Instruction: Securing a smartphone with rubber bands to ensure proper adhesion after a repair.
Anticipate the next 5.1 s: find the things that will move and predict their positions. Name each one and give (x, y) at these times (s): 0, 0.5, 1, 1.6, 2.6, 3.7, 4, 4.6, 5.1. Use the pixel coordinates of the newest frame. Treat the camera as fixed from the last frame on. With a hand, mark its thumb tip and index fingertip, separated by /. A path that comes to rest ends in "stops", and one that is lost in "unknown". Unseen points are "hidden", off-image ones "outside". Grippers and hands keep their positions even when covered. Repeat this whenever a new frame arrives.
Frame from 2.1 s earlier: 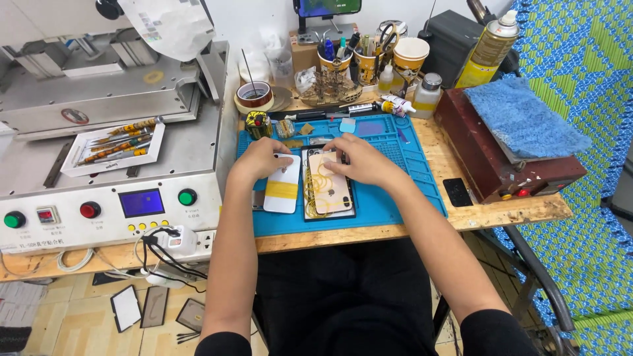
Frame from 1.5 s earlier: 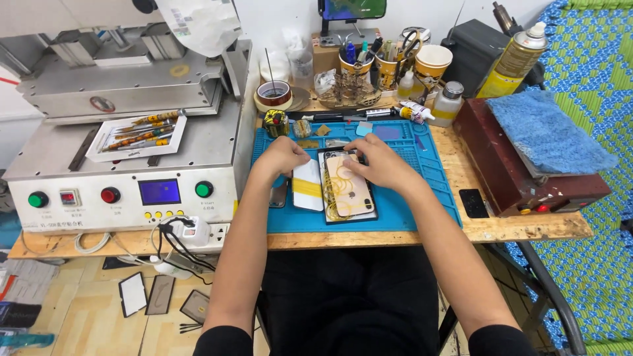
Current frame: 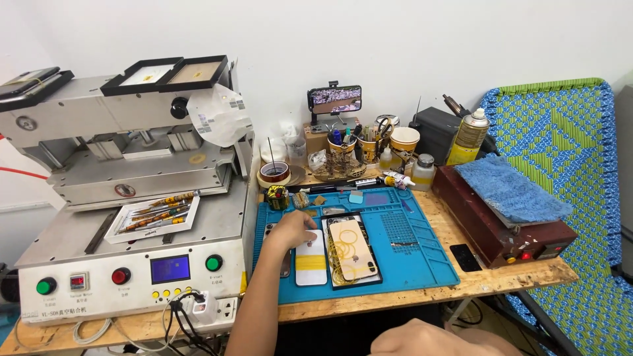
rose gold iPhone: (352, 249) (352, 249) (352, 249) (351, 254) (354, 256) (352, 256) (351, 257) (353, 249) (358, 217)
left hand: (314, 238)/(315, 229) (314, 241)/(316, 228) (314, 236)/(317, 225) (345, 248)/(336, 224) (353, 243)/(344, 226) (337, 239)/(329, 240) (343, 248)/(331, 245) (340, 245)/(334, 245) (335, 234)/(333, 247)

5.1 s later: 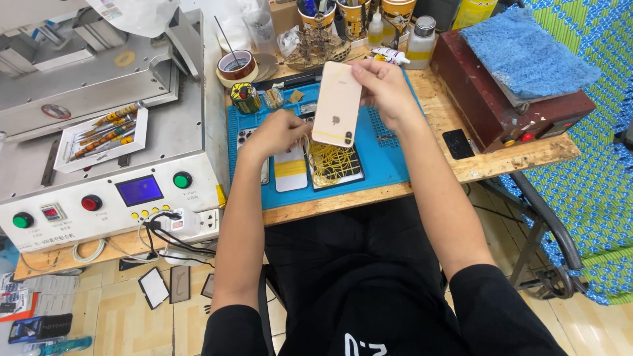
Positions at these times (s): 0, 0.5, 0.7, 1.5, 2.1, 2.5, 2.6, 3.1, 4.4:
rose gold iPhone: (336, 104) (359, 103) (344, 124) (319, 104) (319, 107) (333, 79) (340, 72) (343, 72) (342, 79)
left hand: (311, 128)/(310, 143) (310, 103)/(308, 120) (319, 98)/(321, 111) (307, 91)/(300, 84) (305, 91)/(301, 81) (291, 79)/(292, 97) (311, 106)/(311, 121) (325, 135)/(316, 127) (336, 120)/(331, 118)
right hand: (352, 68)/(345, 69) (362, 62)/(354, 65) (337, 81)/(337, 82) (322, 101)/(320, 93) (323, 95)/(321, 93) (341, 76)/(345, 74) (347, 70)/(351, 68) (350, 65)/(352, 65) (351, 66)/(354, 71)

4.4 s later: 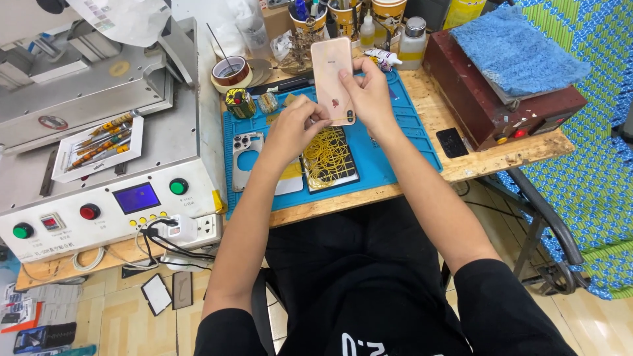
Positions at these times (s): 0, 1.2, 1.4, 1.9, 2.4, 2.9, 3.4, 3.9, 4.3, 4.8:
rose gold iPhone: (333, 82) (323, 89) (316, 93) (321, 88) (325, 97) (317, 112) (336, 88) (337, 107) (343, 90) (346, 91)
yellow rubber band: hidden (316, 66) (307, 75) (305, 85) (303, 94) (302, 104) (333, 91) hidden hidden hidden
left hand: (329, 123)/(324, 122) (303, 96)/(293, 96) (303, 96)/(299, 94) (295, 87)/(295, 91) (304, 96)/(310, 103) (271, 82)/(280, 88) (266, 78)/(275, 97) (291, 98)/(296, 103) (298, 97)/(303, 100) (309, 114)/(312, 114)
right hand: (341, 70)/(345, 74) (327, 83)/(332, 76) (321, 91)/(328, 81) (325, 85)/(331, 76) (328, 86)/(331, 78) (315, 95)/(308, 86) (343, 66)/(337, 72) (331, 79)/(334, 95) (343, 64)/(341, 77) (346, 70)/(344, 82)

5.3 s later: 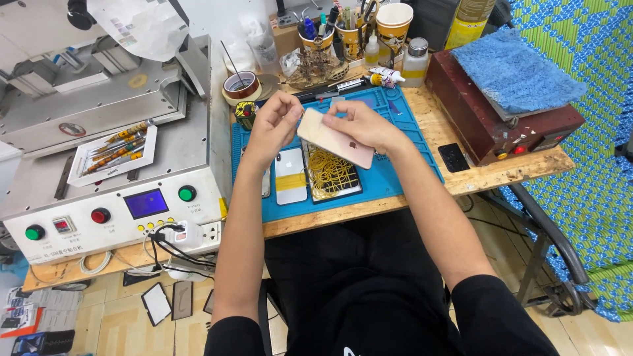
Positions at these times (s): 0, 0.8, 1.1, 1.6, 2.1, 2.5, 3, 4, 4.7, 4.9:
rose gold iPhone: (335, 138) (322, 127) (340, 104) (367, 96) (343, 135) (346, 156) (357, 106) (356, 135) (343, 125) (339, 107)
yellow rubber band: (316, 129) (315, 120) (317, 121) (321, 124) (327, 127) (339, 157) (338, 147) (336, 123) (328, 108) (332, 92)
left hand: (298, 106)/(301, 109) (311, 125)/(316, 121) (311, 121)/(314, 125) (317, 134)/(327, 123) (292, 124)/(308, 113) (305, 122)/(330, 121) (326, 123)/(320, 132) (329, 134)/(323, 145) (299, 105)/(302, 103) (300, 101)/(297, 98)
right hand: (326, 116)/(327, 121) (325, 111)/(323, 109) (348, 85)/(346, 74) (377, 74)/(375, 82) (333, 114)/(333, 117) (332, 139)/(332, 139) (357, 79)/(352, 77) (343, 116)/(335, 120) (338, 105)/(332, 95) (347, 88)/(347, 79)

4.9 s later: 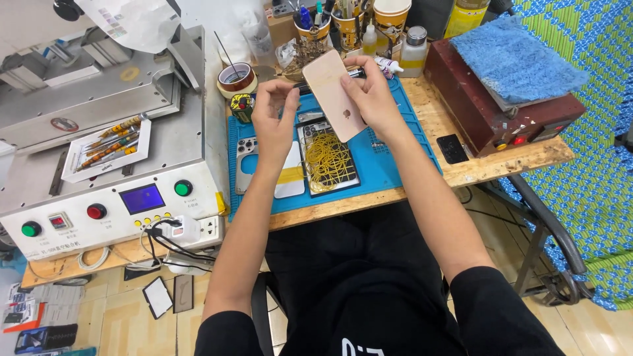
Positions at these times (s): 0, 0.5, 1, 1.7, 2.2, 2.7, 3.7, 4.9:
yellow rubber band: (327, 80) (325, 81) (326, 83) (326, 85) (328, 87) (330, 89) (336, 93) (333, 99)
left hand: (294, 90)/(292, 87) (304, 95)/(306, 87) (304, 97)/(306, 91) (309, 101)/(311, 96) (310, 102)/(312, 98) (313, 104)/(315, 100) (321, 109)/(323, 105) (408, 292)/(431, 285)
right hand: (343, 76)/(343, 67) (341, 76)/(346, 66) (341, 75)/(350, 72) (342, 75)/(353, 73) (343, 74)/(353, 76) (344, 72)/(355, 77) (350, 69)/(359, 80) (344, 75)/(357, 91)

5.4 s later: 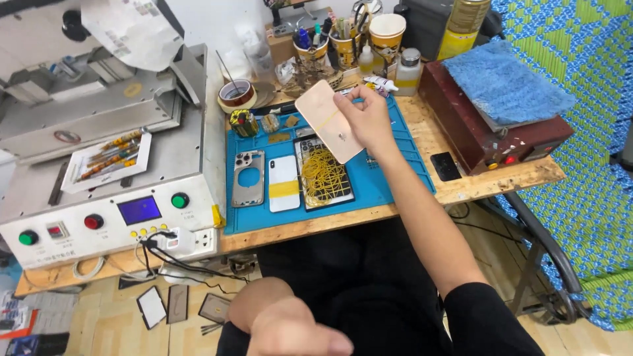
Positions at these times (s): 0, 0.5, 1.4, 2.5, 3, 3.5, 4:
rose gold iPhone: (329, 122) (329, 121) (324, 112) (322, 115) (324, 116) (306, 105) (314, 99)
yellow rubber band: (326, 119) (326, 118) (322, 109) (321, 112) (323, 113) (307, 104) (316, 99)
left hand: (329, 350)/outside (278, 351)/(310, 336) (312, 112)/(306, 97) (308, 111)/(304, 101) (312, 113)/(306, 103) (292, 104)/(287, 96) (302, 105)/(297, 101)
right hand: (336, 94)/(349, 107) (337, 94)/(349, 107) (337, 93)/(342, 94) (333, 98)/(343, 95) (337, 97)/(346, 98) (324, 101)/(324, 104) (335, 93)/(329, 102)

